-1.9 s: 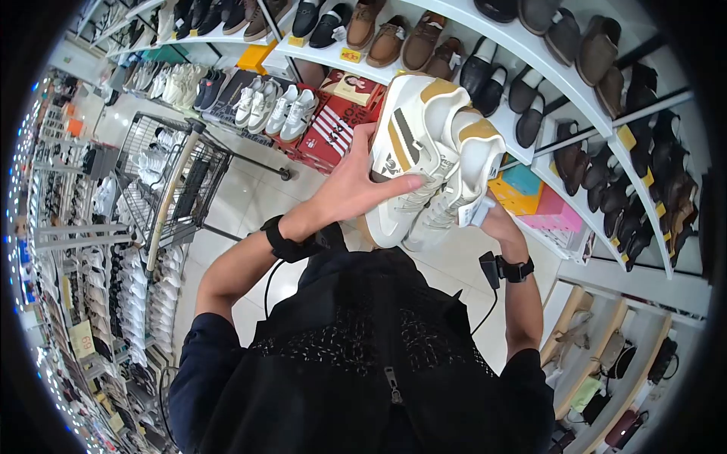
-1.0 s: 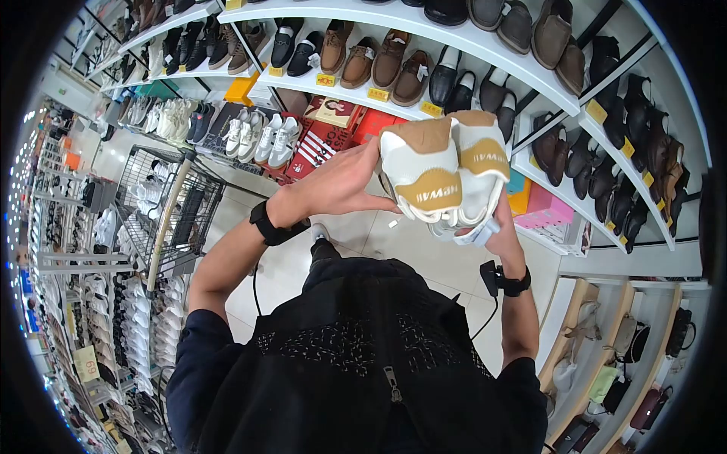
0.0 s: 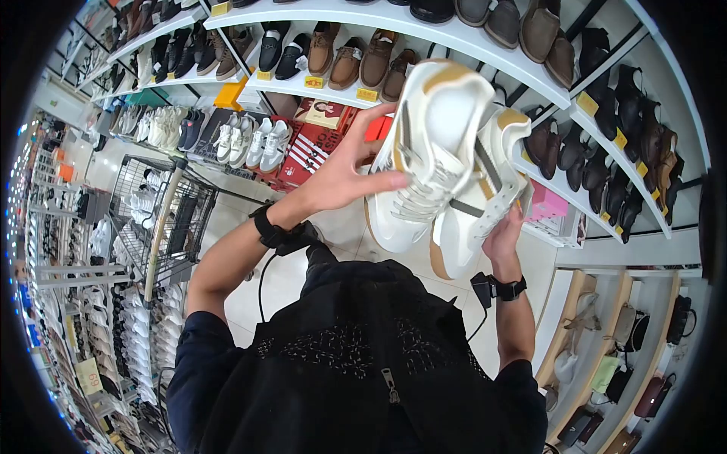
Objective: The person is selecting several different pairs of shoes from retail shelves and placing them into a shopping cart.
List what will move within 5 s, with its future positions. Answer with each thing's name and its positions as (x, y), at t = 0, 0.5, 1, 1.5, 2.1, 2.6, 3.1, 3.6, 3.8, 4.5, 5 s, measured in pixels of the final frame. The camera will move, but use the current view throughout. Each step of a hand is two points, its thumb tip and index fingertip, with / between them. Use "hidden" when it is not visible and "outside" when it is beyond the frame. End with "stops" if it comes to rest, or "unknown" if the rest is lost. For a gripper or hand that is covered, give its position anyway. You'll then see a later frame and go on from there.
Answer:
white sneaker with tan and gray stripes: (426, 153) (396, 123) (380, 103) (380, 144) (344, 177) (306, 196) (252, 180) (260, 217) (238, 227) (214, 138) (209, 139)
white sneaker with tan and gray stripes: (477, 195) (457, 167) (441, 160) (456, 155) (415, 153) (358, 125) (308, 112) (299, 157) (275, 149) (233, 112) (221, 112)
left hand: (402, 174)/(389, 107) (370, 105)/(381, 102) (402, 153)/(375, 88) (366, 149)/(368, 128) (330, 261)/(296, 195) (367, 288)/(298, 236) (382, 282)/(323, 258) (325, 293)/(292, 288) (320, 328)/(269, 325) (223, 136)/(195, 154) (196, 225)/(184, 227)
right hand: (511, 199)/(489, 174) (484, 179)/(460, 156) (449, 186)/(448, 151) (463, 200)/(461, 150) (431, 213)/(412, 174) (421, 181)/(374, 150) (422, 167)/(374, 161) (350, 256)/(337, 194) (303, 250)/(311, 174) (225, 126)/(231, 92) (217, 125)/(223, 119)

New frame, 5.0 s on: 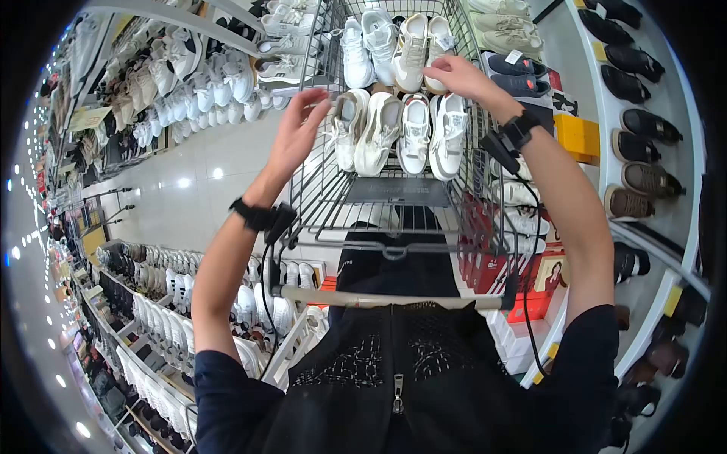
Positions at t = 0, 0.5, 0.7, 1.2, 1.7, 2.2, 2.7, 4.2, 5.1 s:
wire shopping cart: (392, 153) (378, 241) (372, 249) (380, 298) (390, 357) (384, 390) (386, 409) (396, 378) (396, 378)
left hand: (330, 103)/(323, 91) (312, 325)/(313, 309) (314, 332)/(314, 323) (324, 367)/(323, 354) (348, 419)/(345, 408) (346, 446)/(349, 439) outside outside outside
right hand: (423, 70)/(432, 70) (435, 338)/(435, 325) (419, 350)/(428, 325) (416, 381)/(424, 363) (423, 421)/(429, 409) (404, 450)/(418, 435) outside outside outside

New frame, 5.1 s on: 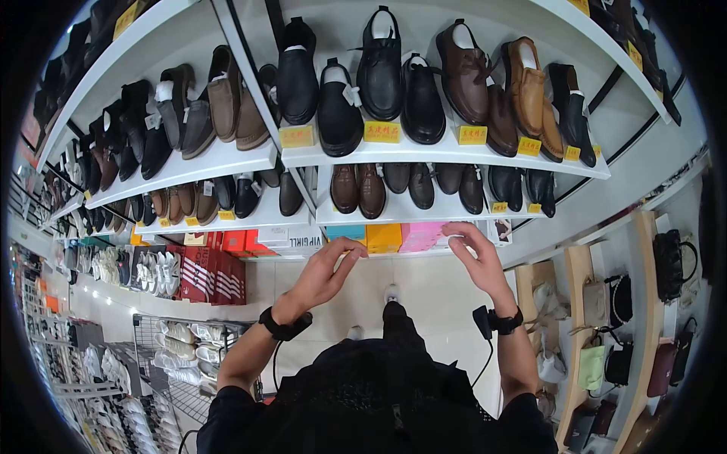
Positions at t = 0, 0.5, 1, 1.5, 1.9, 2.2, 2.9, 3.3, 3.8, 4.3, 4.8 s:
black loafer with dark insole: (298, 74) (298, 74) (285, 64) (284, 63) (276, 45) (284, 41) (236, 140) (300, 160) (402, 224) (498, 279) (509, 253)
black loafer with white stuffing and tag: (338, 110) (338, 110) (338, 110) (338, 110) (325, 101) (329, 97) (333, 109) (389, 162) (473, 200) (550, 232) (574, 224)
left hand: (356, 255)/(360, 251) (332, 147)/(335, 136) (304, 70)/(258, 54) (302, 60)/(257, 54) (294, 42)/(247, 32) (293, 49)/(245, 25) (209, 154)/(209, 136) (262, 173)/(269, 153) (433, 272)/(446, 233) (593, 334)/(586, 291) (604, 342)/(589, 294)
right hand: (453, 243)/(448, 229) (433, 147)/(423, 138) (330, 151)/(323, 100) (329, 143)/(301, 113) (331, 135)/(297, 104) (329, 133)/(298, 103) (326, 154)/(304, 129) (370, 218)/(374, 184) (525, 351)/(544, 356) (654, 351)/(671, 321) (642, 382)/(646, 312)

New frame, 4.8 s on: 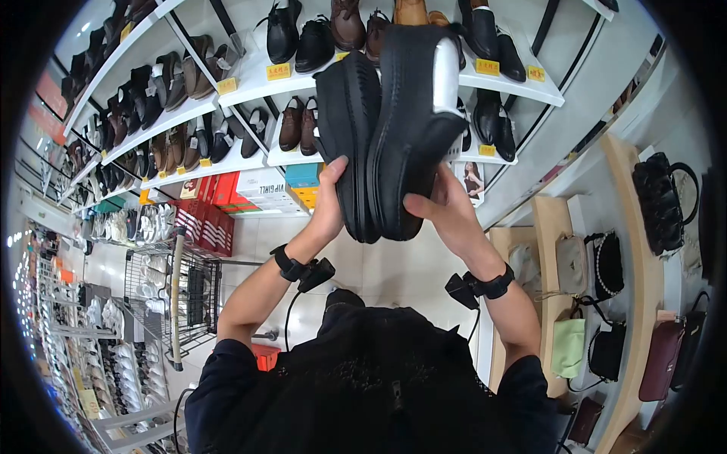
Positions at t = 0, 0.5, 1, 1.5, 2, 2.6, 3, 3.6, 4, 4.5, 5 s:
black loafer with dark insole: (346, 145) (340, 140) (369, 151) (390, 156) (376, 157) (352, 146) (348, 206) (228, 253) (162, 275) (122, 267) (180, 304)
black loafer with white stuffing and tag: (415, 131) (413, 131) (431, 142) (454, 154) (448, 156) (444, 168) (409, 197) (260, 233) (178, 243) (125, 239) (171, 283)
left hand: (332, 151)/(364, 147) (358, 159)/(336, 132) (382, 185)/(329, 140) (384, 184)/(356, 140) (364, 198)/(330, 148) (334, 204)/(294, 153) (330, 259)/(301, 191) (187, 303)/(168, 266) (132, 319)/(116, 298) (106, 268)/(109, 267) (155, 290)/(159, 301)
right hand: (400, 199)/(408, 149) (412, 179)/(453, 138) (425, 191)/(459, 157) (460, 205)/(491, 168) (454, 212)/(460, 179) (451, 227)/(455, 190) (404, 267)/(436, 195) (228, 280)/(238, 238) (158, 290)/(156, 265) (111, 261)/(113, 247) (149, 287)/(158, 269)

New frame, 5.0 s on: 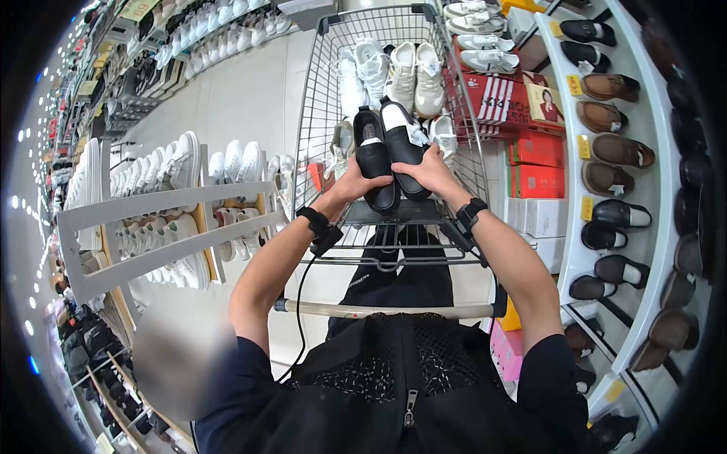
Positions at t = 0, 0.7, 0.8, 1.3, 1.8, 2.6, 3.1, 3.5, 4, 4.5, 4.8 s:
black loafer with dark insole: (374, 159) (341, 166) stops
black loafer with white stuffing and tag: (406, 148) (368, 153) (368, 153) (366, 174) stops
left hand: (388, 179)/(367, 154) (357, 182)/(336, 165) (355, 176)/(337, 158) (337, 305)/(354, 303) (406, 442)/(394, 435) outside outside outside outside outside outside
right hand: (389, 167)/(430, 148) (370, 184)/(392, 175) (370, 186)/(388, 183) (422, 297)/(429, 263) outside/(463, 450) outside outside outside outside outside outside

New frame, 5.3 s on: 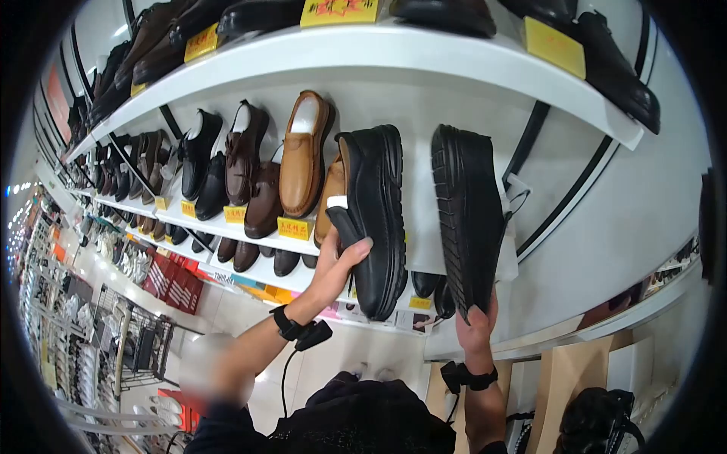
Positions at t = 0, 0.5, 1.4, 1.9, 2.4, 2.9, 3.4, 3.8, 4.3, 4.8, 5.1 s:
black slip-on shoe with tan lining: (369, 218) (301, 284) (125, 343) (123, 343) (123, 349) (120, 354) (122, 362) (118, 360) (122, 366) (118, 366) (115, 353)
black slip-on shoe with tan lining and tag: (468, 221) (374, 273) (136, 334) (137, 329) (132, 341) (139, 332) (140, 344) (136, 349) (134, 353) (131, 351) (127, 336)
left hand: (367, 243)/(361, 216) (293, 323)/(305, 285) (131, 355)/(124, 337) (128, 353)/(122, 337) (130, 360)/(121, 344) (125, 362)/(119, 349) (126, 370)/(121, 356) (119, 369)/(115, 353) (115, 372)/(119, 357) (112, 371)/(117, 361) (107, 359)/(114, 351)
right hand: (464, 308)/(486, 260) (386, 314)/(380, 290) (141, 360)/(139, 316) (134, 320)/(141, 309) (129, 351)/(134, 318) (138, 337)/(141, 310) (129, 341)/(147, 322) (134, 355)/(137, 329) (123, 340)/(130, 327) (117, 340)/(129, 326) (116, 331)/(126, 317)

